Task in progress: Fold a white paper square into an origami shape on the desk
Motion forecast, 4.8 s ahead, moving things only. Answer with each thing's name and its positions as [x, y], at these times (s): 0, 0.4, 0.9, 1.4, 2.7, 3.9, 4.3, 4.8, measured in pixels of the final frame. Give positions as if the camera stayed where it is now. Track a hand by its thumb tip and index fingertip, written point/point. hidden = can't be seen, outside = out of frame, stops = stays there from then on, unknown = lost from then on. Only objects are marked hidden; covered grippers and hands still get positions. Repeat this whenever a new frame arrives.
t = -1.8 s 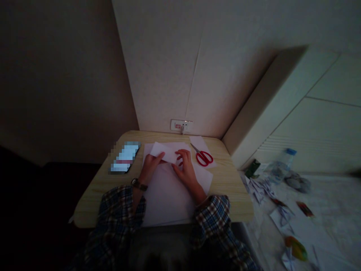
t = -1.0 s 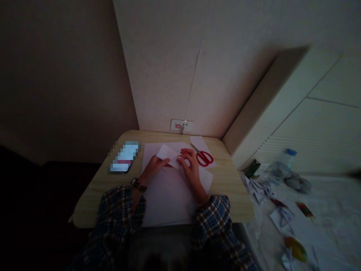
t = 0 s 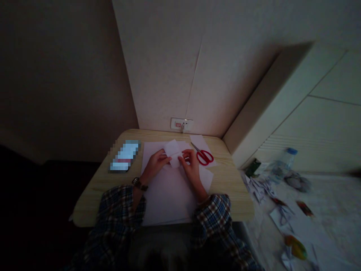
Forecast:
folded white paper square: [174, 154] [173, 157] [171, 158] [171, 159] [177, 147] [176, 149] stops
left hand: [173, 158]/[172, 154] [169, 155]/[168, 157] [171, 156]/[168, 157] [169, 156]/[170, 159] [177, 141]/[177, 143] [176, 148]/[175, 144] stops
right hand: [180, 157]/[183, 153] [174, 160]/[178, 166] [175, 159]/[174, 170] [180, 158]/[181, 150] [183, 143]/[181, 142] [183, 149]/[183, 144] [182, 150]/[181, 145] [181, 151]/[181, 149]

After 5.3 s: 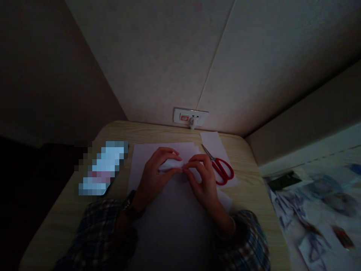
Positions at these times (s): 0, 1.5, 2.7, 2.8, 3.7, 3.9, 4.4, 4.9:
folded white paper square: [177, 165] [184, 168] [181, 169] [180, 169] [180, 170] [176, 171] [176, 170] [179, 173]
left hand: [182, 168]/[181, 161] [180, 164]/[179, 161] [178, 162]/[178, 166] [178, 161]/[177, 166] [178, 162]/[177, 167] [176, 160]/[176, 166] [177, 160]/[177, 164] [185, 171]/[183, 172]
right hand: [186, 169]/[185, 169] [196, 164]/[197, 164] [194, 171]/[186, 163] [193, 172]/[184, 163] [195, 173]/[184, 166] [191, 175]/[179, 167] [185, 180]/[178, 161] [188, 169]/[188, 172]

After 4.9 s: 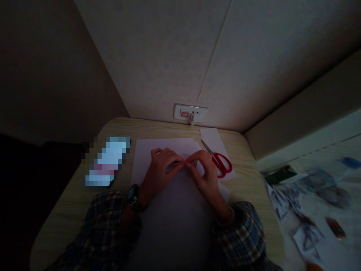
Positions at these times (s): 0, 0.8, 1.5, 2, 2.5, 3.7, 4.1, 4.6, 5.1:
folded white paper square: [179, 166] [185, 162] [183, 160] [185, 157] [184, 157] [184, 157] [189, 159] [185, 154] [179, 156]
left hand: [186, 164]/[183, 166] [184, 162]/[183, 158] [183, 162]/[183, 158] [183, 163]/[182, 151] [183, 163]/[181, 153] [182, 160]/[178, 141] [186, 167]/[179, 141] [179, 157]/[165, 135] [180, 156]/[183, 150]
right hand: [188, 162]/[188, 165] [190, 159]/[192, 164] [186, 161]/[188, 165] [187, 161]/[193, 166] [190, 159]/[192, 166] [200, 164]/[196, 163] [203, 153]/[203, 153] [198, 159]/[197, 162] [196, 163]/[187, 161]

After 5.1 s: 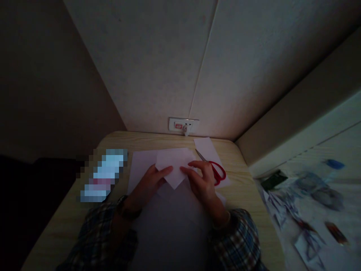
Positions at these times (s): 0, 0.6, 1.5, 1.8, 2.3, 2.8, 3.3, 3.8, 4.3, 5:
folded white paper square: [174, 166] [178, 174] [172, 162] [173, 165] [179, 166] [179, 165] [173, 172] stops
left hand: [174, 165]/[178, 160] [181, 175]/[182, 168] [170, 161]/[170, 152] [171, 162]/[170, 151] [176, 168]/[175, 158] [175, 169]/[175, 162] [174, 169]/[174, 157] [169, 161]/[174, 160] [169, 163]/[170, 158] [169, 162]/[175, 155]
right hand: [190, 171]/[182, 169] [186, 167]/[186, 163] [187, 164]/[190, 162] [188, 164]/[191, 153] [195, 166]/[189, 164] [200, 160]/[194, 154] [186, 170]/[188, 163] [185, 169]/[183, 170] [188, 172]/[185, 161] [187, 178]/[181, 178]

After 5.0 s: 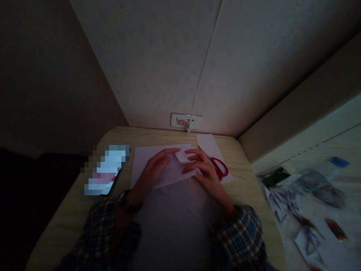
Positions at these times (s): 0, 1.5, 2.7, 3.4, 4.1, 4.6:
folded white paper square: [175, 168] [180, 164] [182, 170] [182, 175] [179, 174] [181, 171]
left hand: [171, 158]/[177, 152] [172, 159]/[171, 147] [179, 164]/[181, 166] [181, 167]/[179, 158] [177, 162]/[174, 161] [173, 159]/[176, 159]
right hand: [189, 174]/[183, 175] [194, 160]/[197, 152] [189, 163]/[191, 164] [189, 166]/[188, 172] [184, 167]/[184, 171] [190, 162]/[189, 168]

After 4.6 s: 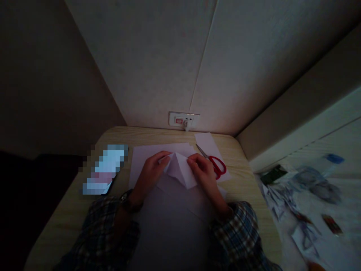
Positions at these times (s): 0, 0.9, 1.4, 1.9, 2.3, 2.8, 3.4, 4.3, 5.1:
folded white paper square: [180, 169] [184, 162] [182, 164] [182, 171] [180, 162] [181, 160] [179, 163] [185, 159] [178, 161]
left hand: [171, 157]/[174, 157] [179, 166]/[176, 161] [174, 159]/[177, 160] [176, 166]/[177, 160] [173, 161]/[173, 155] [173, 162]/[173, 154] [173, 160]/[174, 153] [172, 160]/[173, 154] [165, 155]/[166, 159]
right hand: [188, 160]/[187, 166] [197, 156]/[200, 150] [193, 159]/[191, 154] [188, 162]/[183, 158] [191, 160]/[187, 157] [190, 164]/[184, 164] [184, 167]/[181, 165] [193, 164]/[185, 161] [190, 162]/[198, 152]

